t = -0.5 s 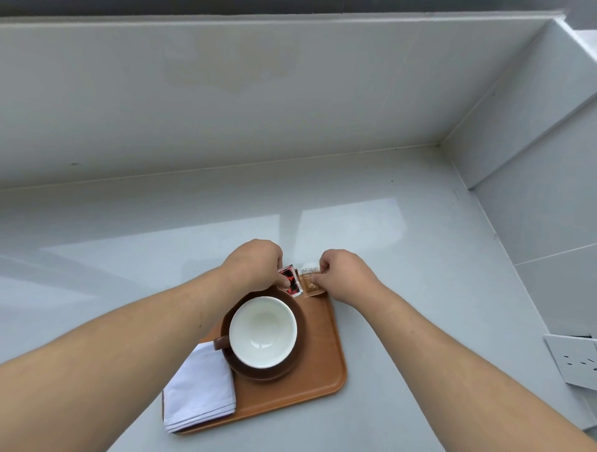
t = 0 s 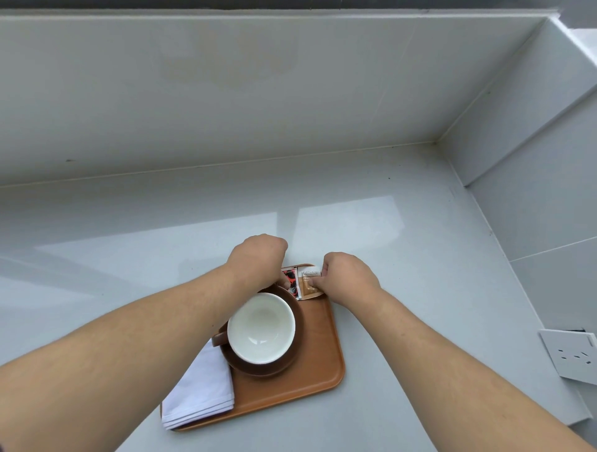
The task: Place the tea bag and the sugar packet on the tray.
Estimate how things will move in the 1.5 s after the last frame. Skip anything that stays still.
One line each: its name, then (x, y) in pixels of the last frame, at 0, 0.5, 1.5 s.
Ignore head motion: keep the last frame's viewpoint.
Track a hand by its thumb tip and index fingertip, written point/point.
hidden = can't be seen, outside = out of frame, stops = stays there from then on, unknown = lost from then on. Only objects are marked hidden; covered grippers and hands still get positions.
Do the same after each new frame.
left hand: (287, 285)/(273, 263) (288, 285)/(267, 267) (292, 259)/(270, 253)
right hand: (313, 278)/(327, 277) (308, 280)/(334, 283) (307, 257)/(326, 260)

